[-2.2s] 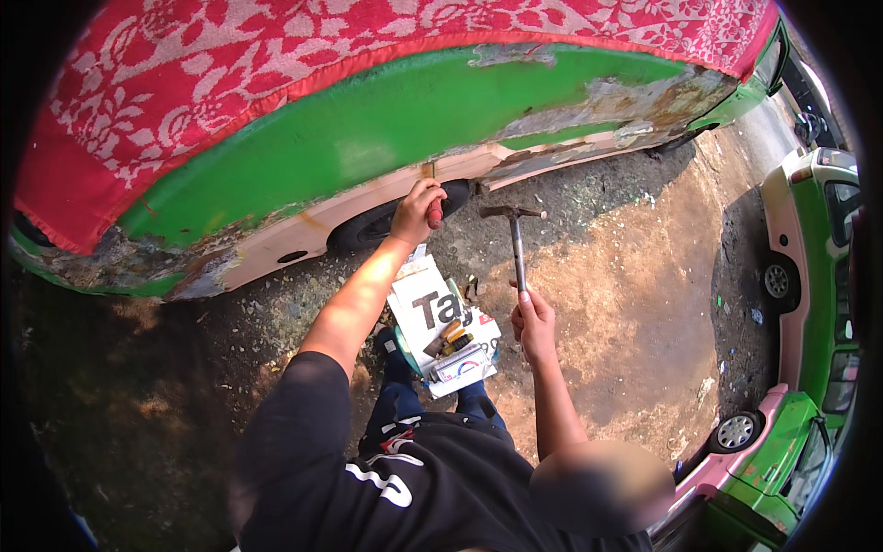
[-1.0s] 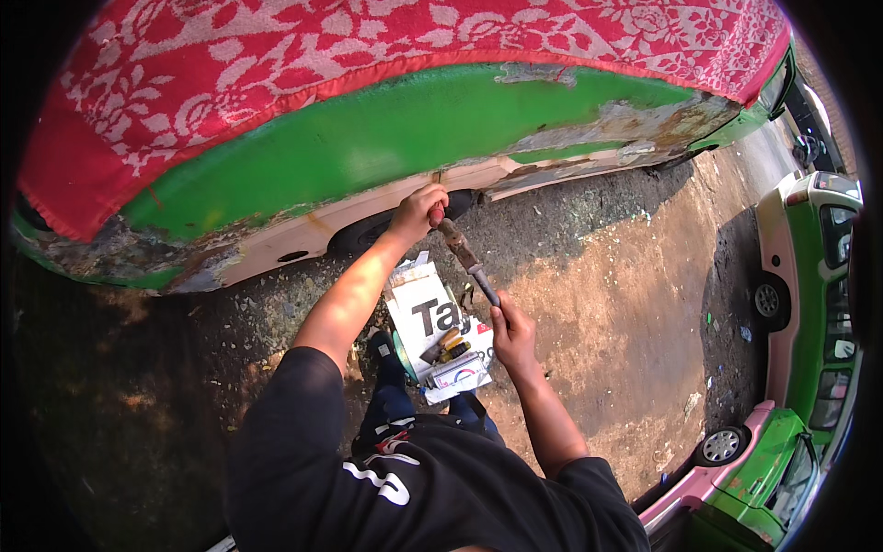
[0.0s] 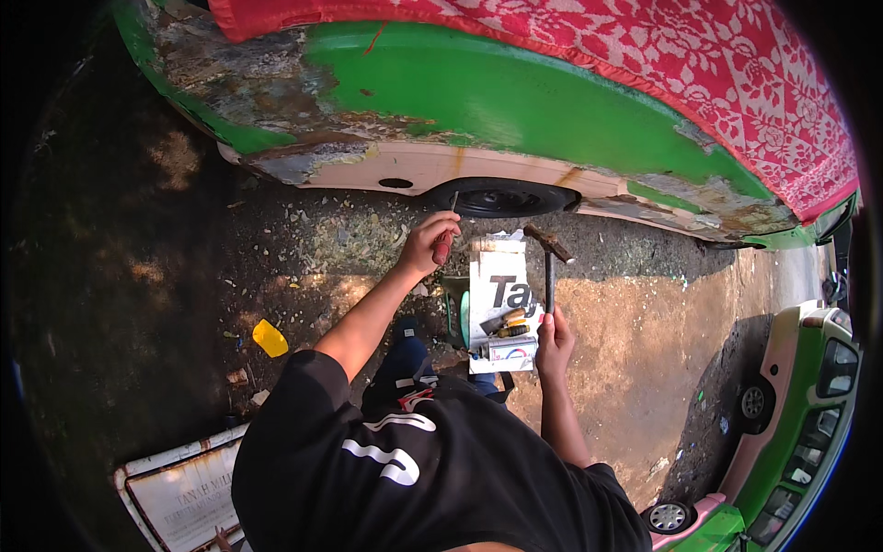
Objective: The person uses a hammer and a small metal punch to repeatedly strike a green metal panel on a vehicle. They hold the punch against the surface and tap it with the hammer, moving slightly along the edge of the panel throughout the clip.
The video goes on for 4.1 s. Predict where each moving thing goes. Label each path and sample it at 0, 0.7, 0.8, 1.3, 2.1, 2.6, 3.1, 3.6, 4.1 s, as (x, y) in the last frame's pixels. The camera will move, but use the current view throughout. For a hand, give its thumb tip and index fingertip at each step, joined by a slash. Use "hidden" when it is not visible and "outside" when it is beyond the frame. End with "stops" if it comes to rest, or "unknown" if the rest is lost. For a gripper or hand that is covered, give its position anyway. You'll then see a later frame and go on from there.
metal-shaft hammer: (549, 270) (472, 248) (470, 245) (457, 251) (427, 177) (427, 177) (436, 193) (433, 192) (430, 184)
red-handled metal punch: (446, 237) (354, 233) (346, 241) (324, 255) (344, 177) (348, 188) (346, 188) (350, 180) (355, 171)
left hand: (449, 235)/(456, 227) (362, 232)/(361, 227) (354, 237)/(354, 233) (333, 249)/(333, 246) (347, 182)/(347, 175) (352, 192)/(353, 186) (352, 186)/(353, 182) (354, 182)/(355, 175) (360, 174)/(362, 169)
right hand: (546, 315)/(546, 300) (472, 295)/(475, 277) (471, 295)/(474, 277) (459, 301)/(461, 283) (414, 226)/(425, 217) (424, 228)/(435, 218) (435, 243)/(446, 232) (435, 242)/(445, 232) (432, 235)/(441, 223)

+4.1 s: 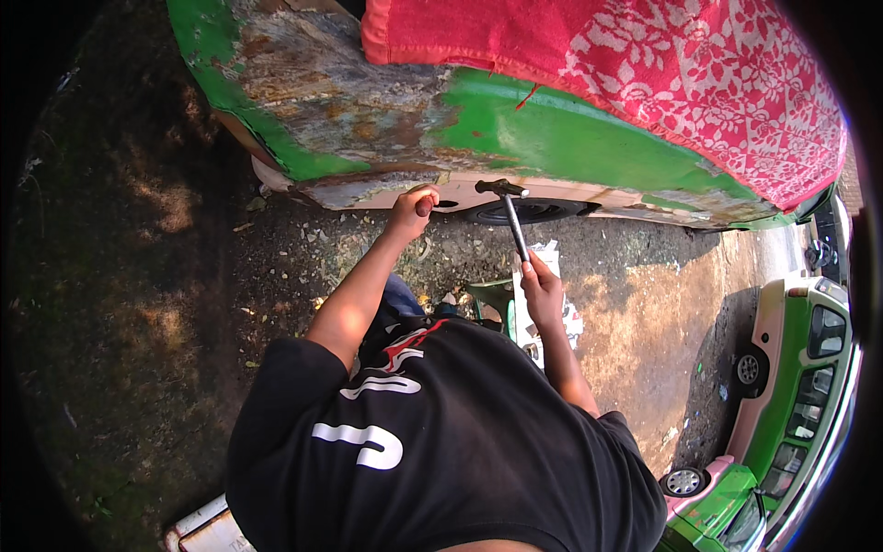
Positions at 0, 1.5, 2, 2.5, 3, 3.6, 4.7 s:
metal-shaft hammer: (513, 219) (479, 207) (508, 214) (512, 218) (511, 220) (511, 219) (472, 194)
left hand: (430, 206)/(433, 201) (412, 190)/(412, 189) (433, 209)/(432, 203) (435, 212)/(437, 206) (439, 206)/(443, 201) (439, 205)/(439, 198) (426, 195)/(425, 194)
right hand: (524, 266)/(523, 253) (492, 255)/(491, 232) (520, 264)/(524, 242) (522, 268)/(524, 250) (523, 270)/(524, 251) (524, 269)/(526, 250) (501, 245)/(500, 218)

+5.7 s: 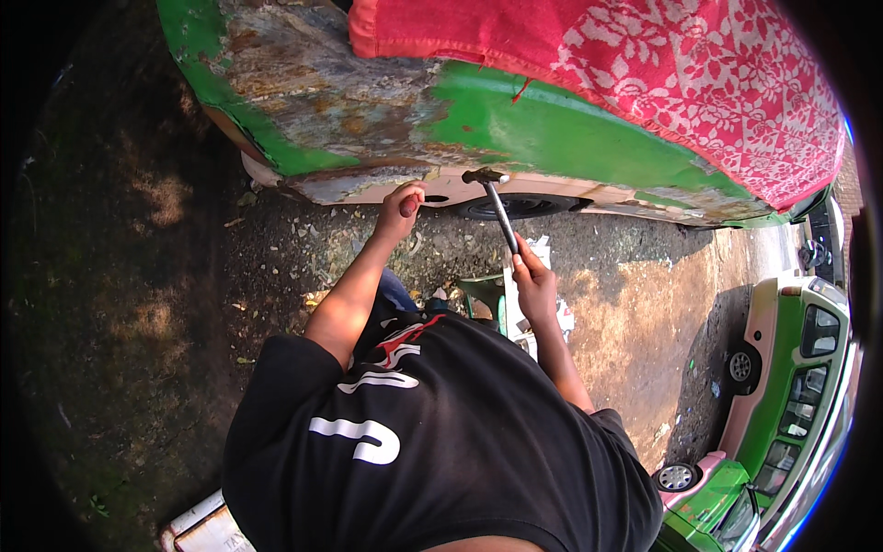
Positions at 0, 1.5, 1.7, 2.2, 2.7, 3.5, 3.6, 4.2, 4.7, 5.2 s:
metal-shaft hammer: (498, 207) (494, 216) (492, 213) (457, 231) (508, 221) (514, 223) (511, 223) (476, 229) (503, 225) (500, 228)
red-handled metal punch: (411, 201) (428, 208) (428, 203) (430, 195) (425, 213) (428, 208) (429, 205) (424, 195) (422, 219) (426, 208)
left hand: (421, 201)/(422, 196) (429, 195)/(439, 190) (433, 202)/(436, 196) (435, 186)/(438, 187) (429, 212)/(430, 208) (432, 200)/(431, 206) (431, 198)/(431, 204) (429, 187)/(433, 187) (426, 218)/(425, 215) (430, 201)/(428, 207)
right hand: (516, 259)/(516, 239) (511, 266)/(512, 243) (510, 264)/(511, 241) (491, 271)/(488, 246) (514, 268)/(518, 247) (522, 270)/(526, 249) (519, 270)/(523, 250) (492, 266)/(494, 241) (512, 271)/(516, 250) (512, 273)/(516, 253)

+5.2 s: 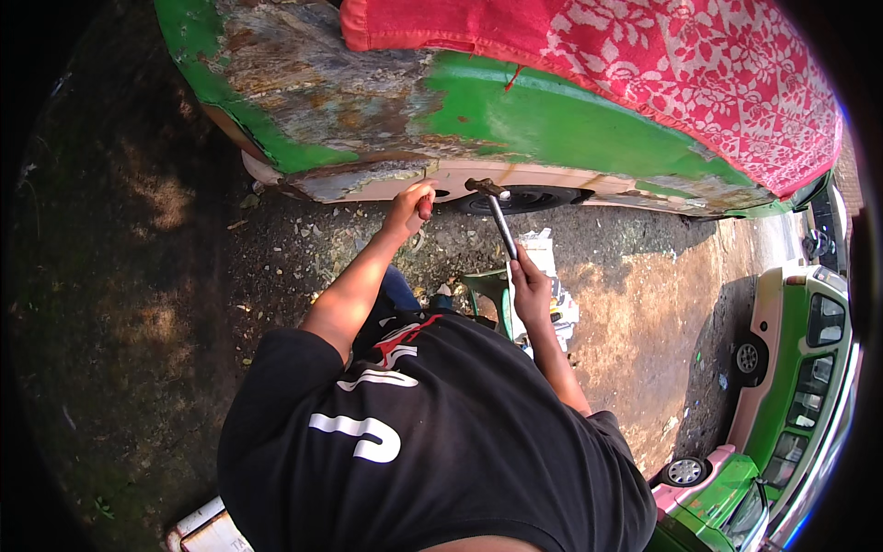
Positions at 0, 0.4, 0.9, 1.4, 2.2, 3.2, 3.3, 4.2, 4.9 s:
metal-shaft hammer: (499, 218) (495, 214) (494, 213) (460, 223) (493, 234) (485, 230) (484, 230) (465, 247) (503, 229)
right hand: (513, 263)/(516, 243) (510, 260)/(513, 240) (508, 258)/(512, 236) (487, 268)/(488, 243) (508, 278)/(512, 255) (504, 274)/(506, 251) (503, 274)/(504, 251) (485, 275)/(486, 252) (512, 274)/(515, 254)

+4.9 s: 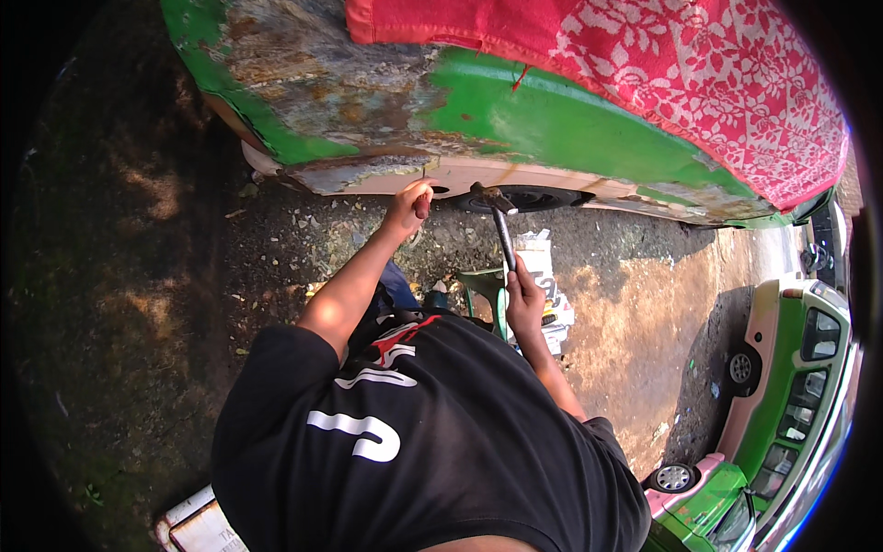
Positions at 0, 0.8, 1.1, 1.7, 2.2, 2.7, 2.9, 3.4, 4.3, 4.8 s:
metal-shaft hammer: (502, 229) (480, 233) (451, 238) (463, 208) (500, 217) (490, 220) (489, 218) (483, 203) (494, 174) (498, 191)
red-handled metal punch: (422, 200) (428, 196) (429, 191) (428, 175) (420, 199) (424, 197) (423, 195) (428, 171) (413, 169) (404, 179)
left hand: (429, 201)/(426, 199) (429, 198)/(431, 193) (432, 183)/(435, 187) (439, 176)/(440, 173) (426, 201)/(424, 199) (429, 197)/(426, 197) (430, 197)/(426, 195) (434, 169)/(434, 174) (418, 177)/(420, 174) (416, 182)/(413, 181)
right hand: (509, 275)/(513, 255) (495, 276)/(498, 253) (478, 277)/(479, 252) (488, 257)/(490, 234) (508, 264)/(514, 245) (503, 266)/(507, 246) (502, 264)/(507, 244) (497, 253)/(501, 230) (504, 227)/(506, 207) (509, 243)/(511, 226)

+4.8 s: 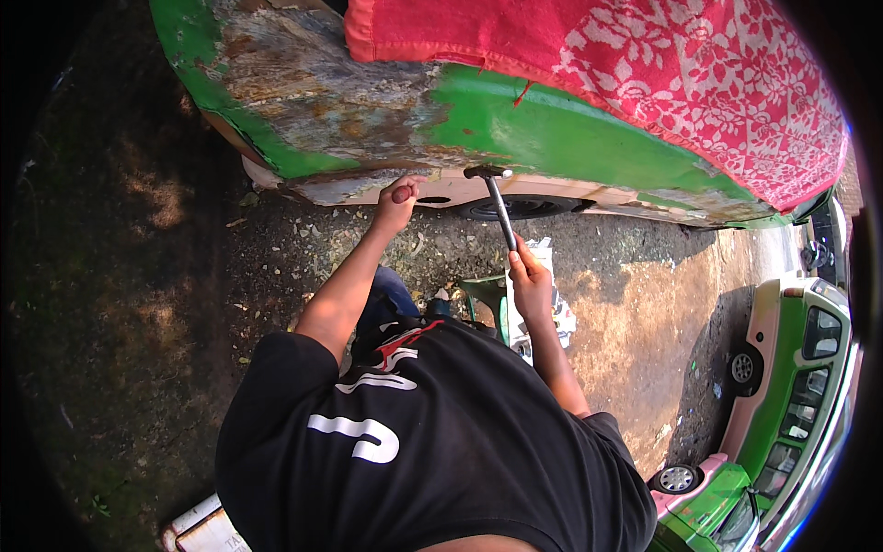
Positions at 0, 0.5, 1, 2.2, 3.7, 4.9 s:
metal-shaft hammer: (499, 204) (497, 212) (491, 221) (453, 262) (490, 236) (486, 238)
red-handled metal punch: (404, 192) (414, 206) (422, 215) stops
left hand: (417, 194)/(413, 194) (424, 205)/(422, 203) (428, 214)/(428, 212) (427, 197)/(431, 202) (427, 214)/(427, 212) (424, 214)/(422, 212)
right hand: (510, 256)/(512, 238) (510, 263)/(513, 243) (505, 268)/(507, 249) (484, 295)/(481, 273) (508, 279)/(509, 262) (503, 281)/(505, 262)

